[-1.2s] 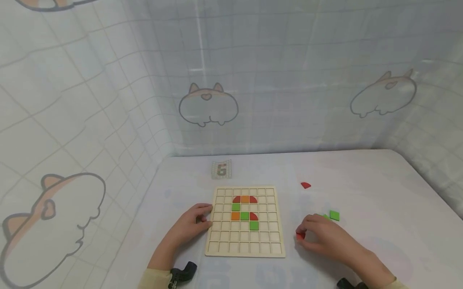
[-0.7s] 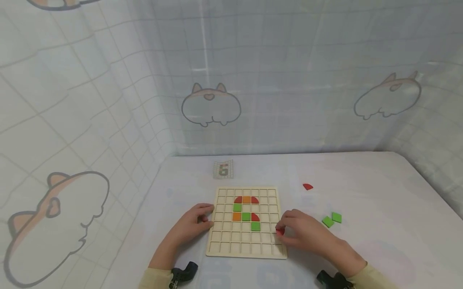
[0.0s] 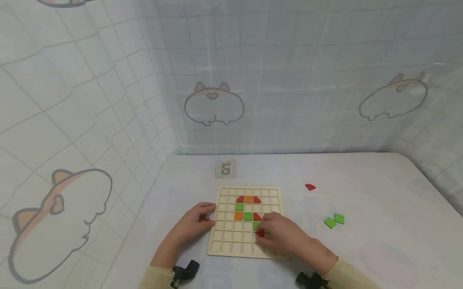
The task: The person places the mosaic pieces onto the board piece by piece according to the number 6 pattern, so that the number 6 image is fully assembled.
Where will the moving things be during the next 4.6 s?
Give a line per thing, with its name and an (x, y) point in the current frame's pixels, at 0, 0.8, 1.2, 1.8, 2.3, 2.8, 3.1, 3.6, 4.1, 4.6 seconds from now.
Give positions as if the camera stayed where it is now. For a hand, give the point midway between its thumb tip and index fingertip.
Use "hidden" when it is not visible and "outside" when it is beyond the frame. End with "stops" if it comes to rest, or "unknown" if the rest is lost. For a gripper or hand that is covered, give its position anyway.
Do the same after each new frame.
green square mosaic piece: (331, 222) (331, 222) (331, 222) (331, 222) (331, 222) (331, 223) (327, 225) (323, 225) (307, 225) (289, 226)
right hand: (249, 240) (246, 241) (251, 240) (283, 230) (308, 225) (318, 227) (315, 229) (314, 230) (298, 230) (280, 232)

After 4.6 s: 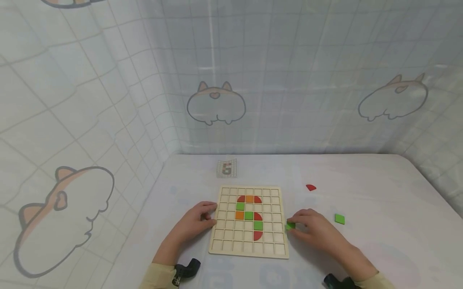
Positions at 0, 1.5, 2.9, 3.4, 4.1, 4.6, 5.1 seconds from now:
green square mosaic piece: (290, 226) (248, 233) stops
right hand: (281, 231) (238, 238) (238, 239) (245, 233) (292, 195) (301, 192) (300, 194)

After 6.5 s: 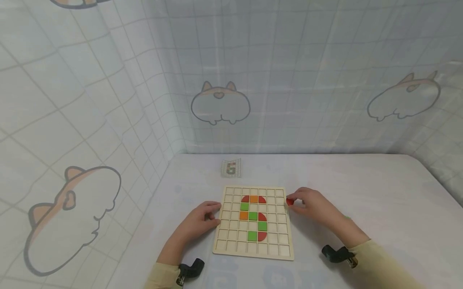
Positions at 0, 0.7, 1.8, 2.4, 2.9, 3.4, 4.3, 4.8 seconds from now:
red quarter-circle mosaic piece: (290, 201) (255, 218) (242, 234) stops
right hand: (280, 206) (244, 225) (231, 239) (232, 240) (236, 237) (257, 227) (308, 220) (327, 219)

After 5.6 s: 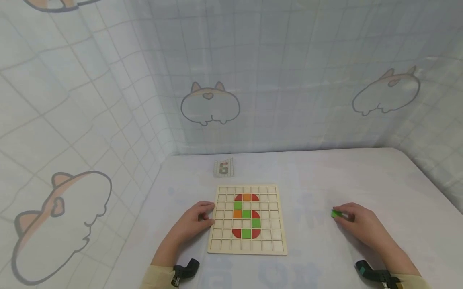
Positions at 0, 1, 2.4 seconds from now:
green square mosaic piece: (336, 214) (307, 211) (240, 222)
right hand: (326, 217) (297, 214) (229, 226)

